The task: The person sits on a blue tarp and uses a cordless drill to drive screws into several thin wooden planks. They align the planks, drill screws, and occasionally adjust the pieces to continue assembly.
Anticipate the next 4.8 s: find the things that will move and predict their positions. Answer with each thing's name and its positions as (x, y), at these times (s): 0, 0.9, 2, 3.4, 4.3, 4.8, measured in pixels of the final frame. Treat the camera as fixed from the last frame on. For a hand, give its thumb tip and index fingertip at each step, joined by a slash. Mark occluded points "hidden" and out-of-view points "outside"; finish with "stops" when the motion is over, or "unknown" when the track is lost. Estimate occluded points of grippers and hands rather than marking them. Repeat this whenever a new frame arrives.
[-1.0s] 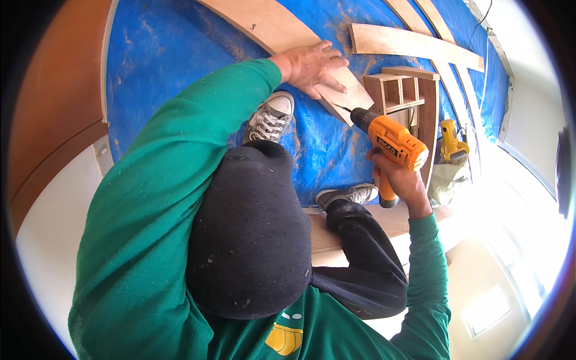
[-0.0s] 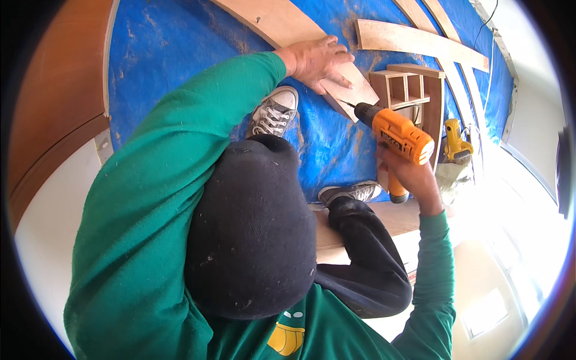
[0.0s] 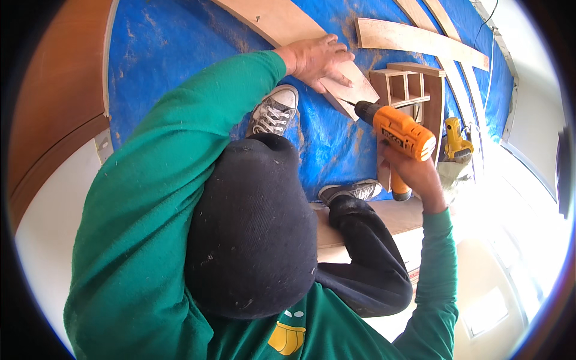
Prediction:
orange cordless drill: (400, 134) (401, 124) (396, 123) (316, 175) (382, 189) (381, 186)
wide curved wooden plank assembly: hidden (286, 24) (297, 33) (296, 30) (317, 75) (334, 93)
right hand: (383, 150)/(382, 138) (385, 144)/(385, 136) (381, 143)/(380, 126) (319, 182)/(328, 177) (363, 198)/(363, 188) (361, 192)/(362, 183)

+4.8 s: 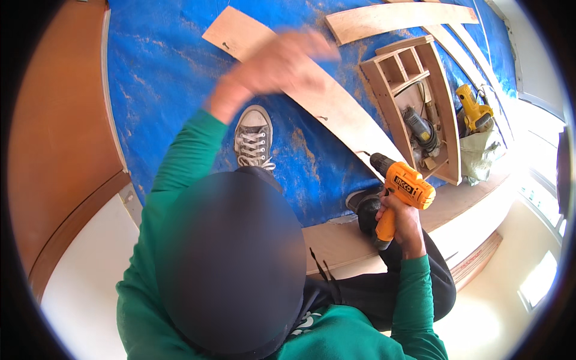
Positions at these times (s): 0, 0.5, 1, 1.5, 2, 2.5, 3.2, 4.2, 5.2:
orange cordless drill: (404, 185) (408, 185) (407, 186) (407, 187) (402, 164) (406, 149) (401, 147) (397, 150) (393, 140)
left hand: (300, 78)/(318, 50) (210, 12)/(222, 14) (207, 19)/(214, 19) (229, 4)/(218, 16) (230, 3)/(223, 23) (236, 1)/(229, 16) (229, 2)/(223, 25) (232, 1)/(224, 20) (235, 3)/(229, 20)
right hand: (384, 198)/(384, 188) (387, 199)/(386, 189) (387, 200)/(387, 190) (386, 202)/(386, 195) (378, 185)/(380, 171) (383, 169)/(383, 160) (378, 171)/(379, 158) (388, 178)/(387, 153) (392, 160)/(387, 133)

